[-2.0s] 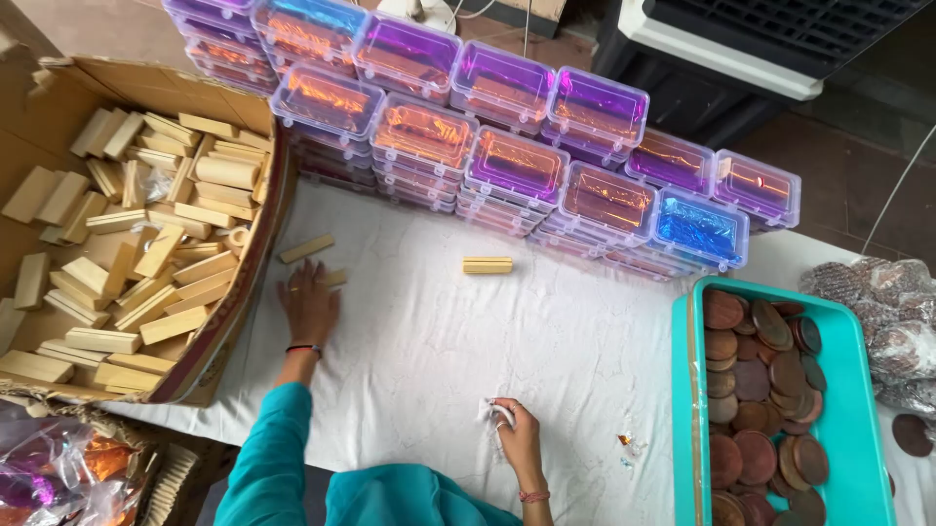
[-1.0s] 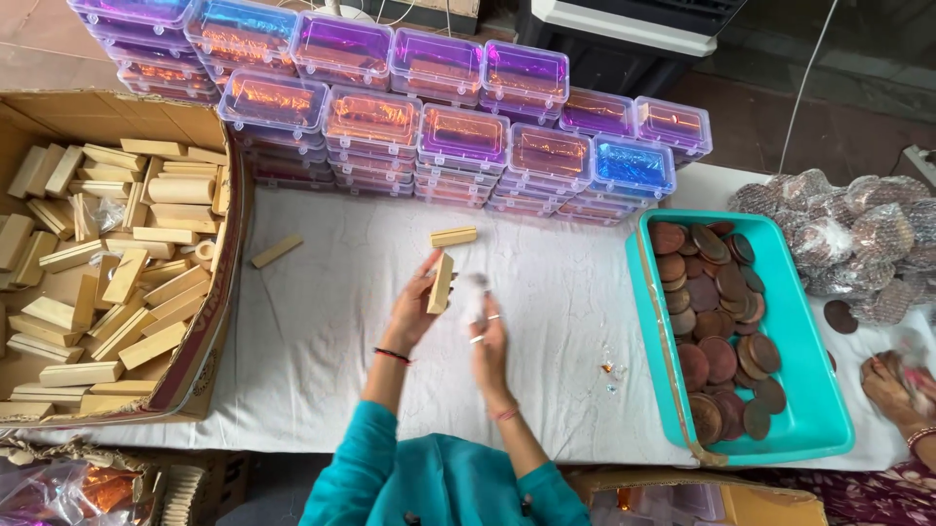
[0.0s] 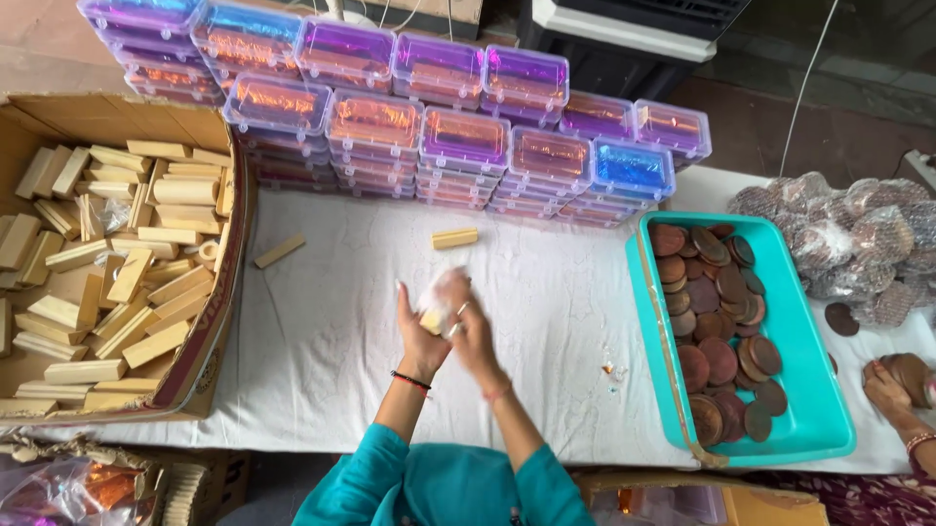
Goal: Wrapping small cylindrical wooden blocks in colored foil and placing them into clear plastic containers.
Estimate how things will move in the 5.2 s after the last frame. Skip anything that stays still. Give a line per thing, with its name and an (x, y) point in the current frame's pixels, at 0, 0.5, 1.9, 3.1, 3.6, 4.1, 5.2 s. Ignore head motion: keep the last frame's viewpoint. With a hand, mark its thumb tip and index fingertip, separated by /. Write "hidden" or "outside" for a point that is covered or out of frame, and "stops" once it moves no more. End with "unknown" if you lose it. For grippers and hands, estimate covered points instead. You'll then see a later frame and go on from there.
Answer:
white wiping cloth: (443, 297) (469, 286) (494, 301) (414, 331) (426, 311) (433, 302) (487, 344)
pale wooden block: (436, 313) (457, 315) (470, 318) (416, 295) (434, 287) (428, 300) (399, 304)
left hand: (394, 287)/(448, 270) (426, 290)/(464, 284) (497, 322)/(457, 274) (397, 293)/(421, 287) (422, 300)/(434, 279) (409, 310)/(429, 277) (393, 291)/(408, 275)
right hand: (456, 313)/(437, 291) (478, 282)/(480, 254) (514, 275)/(496, 281) (414, 355)/(408, 315) (429, 346)/(416, 306) (436, 323)/(433, 282) (472, 346)/(462, 339)

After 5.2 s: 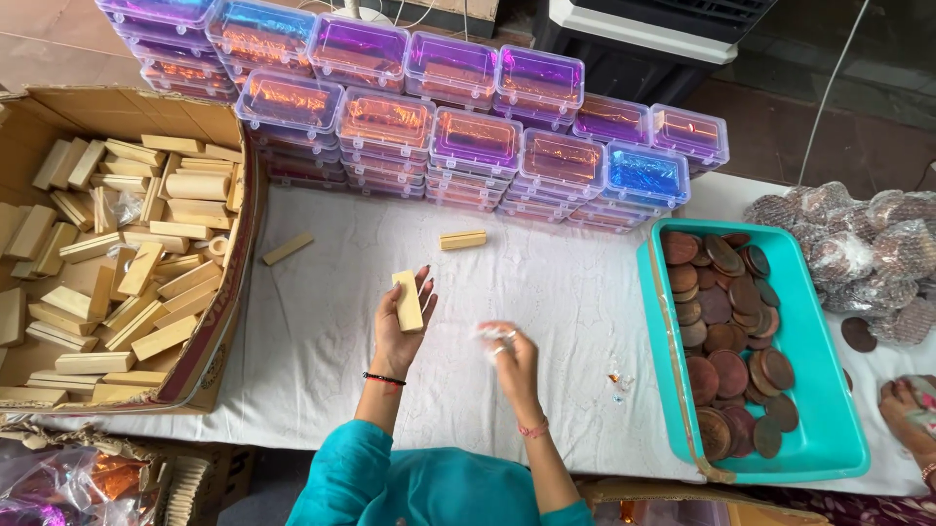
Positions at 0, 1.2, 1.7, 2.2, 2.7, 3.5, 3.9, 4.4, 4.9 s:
white wiping cloth: (494, 343) (435, 345) (452, 297) (444, 306) (449, 296) (438, 343) (459, 305) (467, 305) (457, 310)
pale wooden block: (407, 300) (420, 297) (442, 303) (442, 300) (452, 328) (435, 299) (454, 323) (450, 317) (446, 312)
left hand: (401, 286)/(417, 270) (406, 286)/(425, 271) (439, 301)/(448, 281) (437, 296)/(444, 271) (446, 299)/(468, 286) (425, 290)/(443, 290) (448, 315)/(469, 302) (455, 318)/(473, 308) (441, 307)/(462, 290)
right hand: (480, 345)/(469, 337) (443, 351)/(426, 327) (449, 314)/(453, 276) (450, 323)/(455, 286) (461, 311)/(460, 291) (452, 357)/(447, 325) (456, 325)/(468, 291) (459, 307)/(479, 270) (448, 339)/(456, 300)

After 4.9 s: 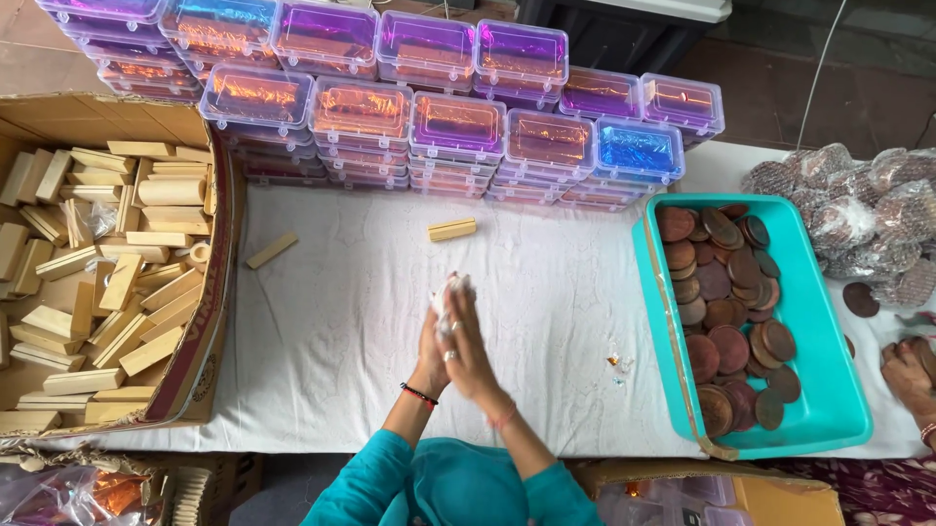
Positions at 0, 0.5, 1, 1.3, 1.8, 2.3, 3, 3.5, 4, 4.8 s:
white wiping cloth: (448, 302) (440, 303) (462, 334) (466, 294) (459, 352) (429, 318) (427, 314) (438, 330) (451, 294) (470, 324)
pale wooden block: (438, 304) (433, 298) (430, 310) (448, 303) (425, 299) (423, 294) (423, 295) (426, 310) (448, 329) (450, 335)
left hand: (433, 299)/(454, 280) (407, 295)/(439, 277) (419, 288)/(438, 274) (448, 301)/(467, 290) (410, 284)/(423, 272) (418, 292)/(439, 278) (420, 295)/(436, 275) (415, 298)/(431, 291) (438, 304)/(461, 288) (445, 313)/(456, 325)
right hand: (440, 332)/(446, 292) (443, 342)/(432, 316) (464, 347)/(466, 338) (447, 323)/(451, 284) (471, 349)/(453, 330) (434, 356)/(424, 320) (434, 344)/(431, 302) (448, 346)/(433, 333) (446, 315)/(442, 281) (470, 330)/(469, 316)

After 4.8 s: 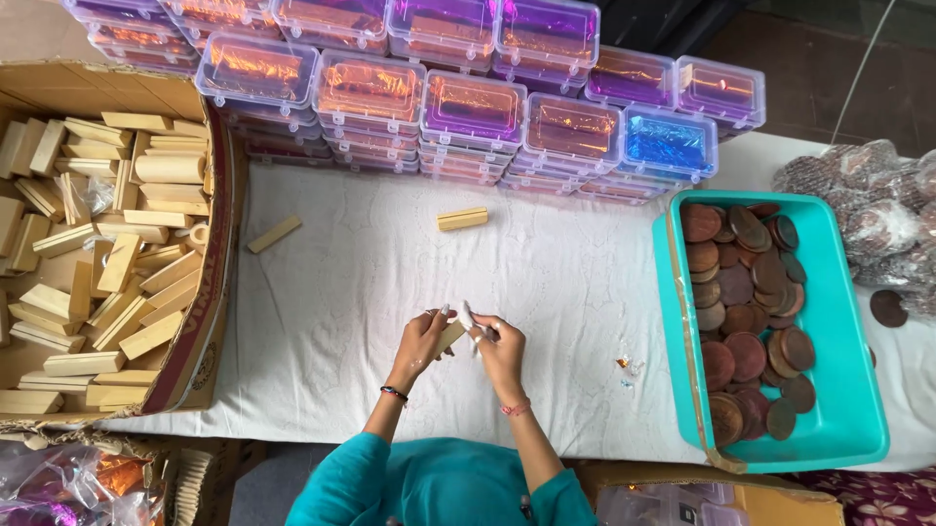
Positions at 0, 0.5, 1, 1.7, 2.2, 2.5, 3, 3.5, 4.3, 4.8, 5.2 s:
white wiping cloth: (469, 321) (508, 339) (500, 333) (486, 298) (462, 288) (471, 274) (450, 303) (443, 321) (481, 271) (469, 279) (476, 273)
pale wooden block: (448, 336) (422, 220) (404, 232) stops
pale wooden block: (273, 234) (273, 234) (279, 225) (460, 303) (451, 268) (463, 294) (459, 282) (460, 292) (470, 305) stops
left hand: (444, 310)/(456, 320) (414, 240)/(410, 213) (279, 239)/(265, 212) (460, 298)/(468, 289) (450, 269)/(452, 238) (450, 268)/(466, 245) (413, 266)/(461, 257) (406, 275)/(458, 260) (459, 284)/(472, 258) (460, 280)/(483, 275) (447, 278)/(479, 271)
right hand: (469, 329)/(469, 313) (532, 325)/(513, 316) (526, 324)/(511, 319) (497, 302)/(496, 279) (472, 316)/(463, 292) (475, 295)/(470, 274) (468, 317)/(456, 297) (460, 332)/(446, 319) (484, 285)/(478, 270) (477, 291)/(472, 275) (490, 282)/(482, 269)

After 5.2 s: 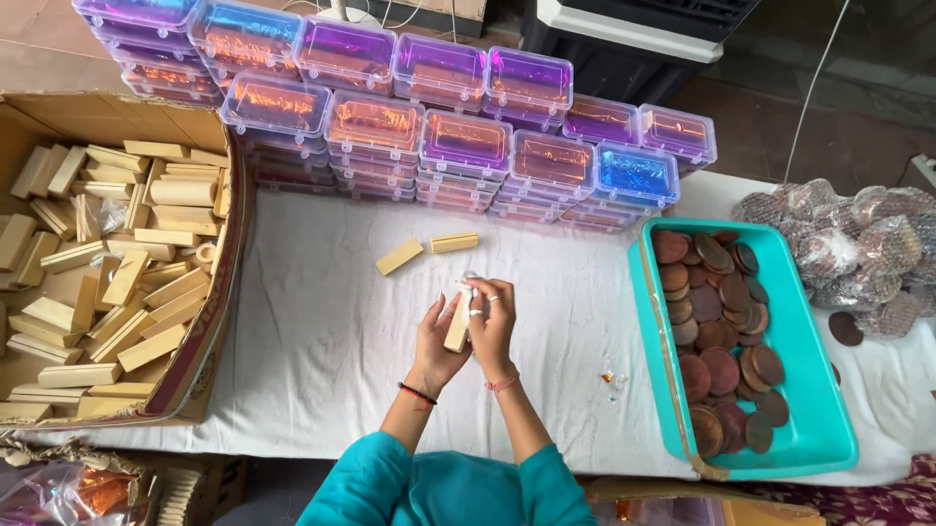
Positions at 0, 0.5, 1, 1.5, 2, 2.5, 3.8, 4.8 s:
white wiping cloth: (467, 288) (452, 316) (429, 334) (424, 327) (427, 288) (417, 285) (412, 317) (466, 390)
pale wooden block: (459, 321) (444, 304) (437, 291) (426, 293) (423, 312) (424, 295) (410, 288) (411, 280)
left hand: (438, 296)/(468, 290) (438, 295)/(460, 277) (425, 283)/(430, 259) (421, 288)/(416, 265) (421, 297)/(440, 289) (418, 301)/(440, 293) (400, 278)/(434, 279) (422, 290)/(409, 289)
right hand: (479, 296)/(471, 283) (459, 321)/(453, 311) (442, 330)/(430, 322) (439, 338)/(430, 322) (426, 311)/(433, 282) (408, 318)/(414, 292) (420, 330)/(416, 322) (476, 373)/(472, 387)

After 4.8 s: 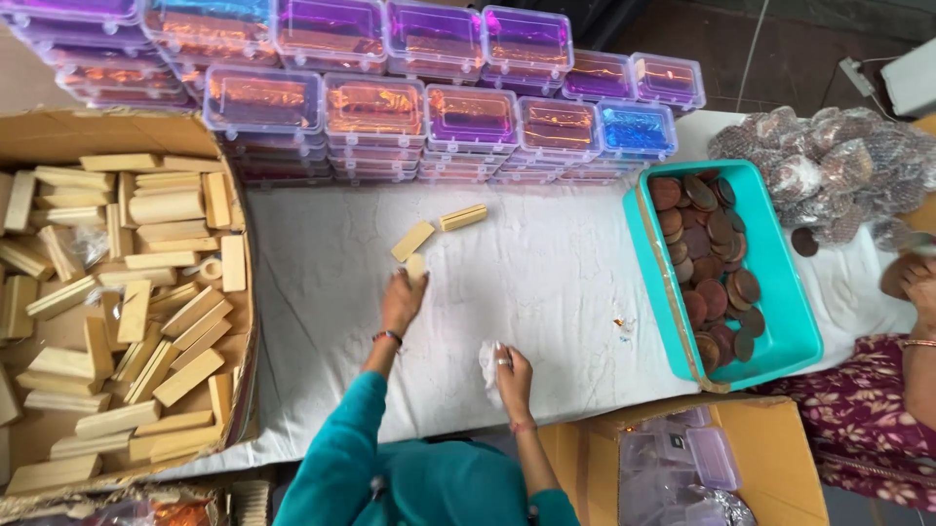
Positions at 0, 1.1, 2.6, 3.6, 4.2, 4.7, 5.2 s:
white wiping cloth: (491, 365) (498, 403) (603, 481) (680, 505) (605, 444) (551, 419) (543, 407)
clear lilac plastic container: hidden hidden (587, 468) (659, 457) (551, 423) (500, 392) (494, 379)
left hand: (426, 275)/(410, 275) (382, 395)/(367, 363) (597, 511)/(591, 496) (585, 473)/(578, 458) (513, 422)/(516, 401) (465, 398)/(463, 379) (465, 381)/(461, 368)
right hand: (498, 347)/(496, 361) (499, 401)/(504, 393) (595, 487)/(604, 468) (675, 480)/(675, 474) (586, 438)/(582, 424) (525, 417)/(529, 402) (545, 394)/(544, 390)

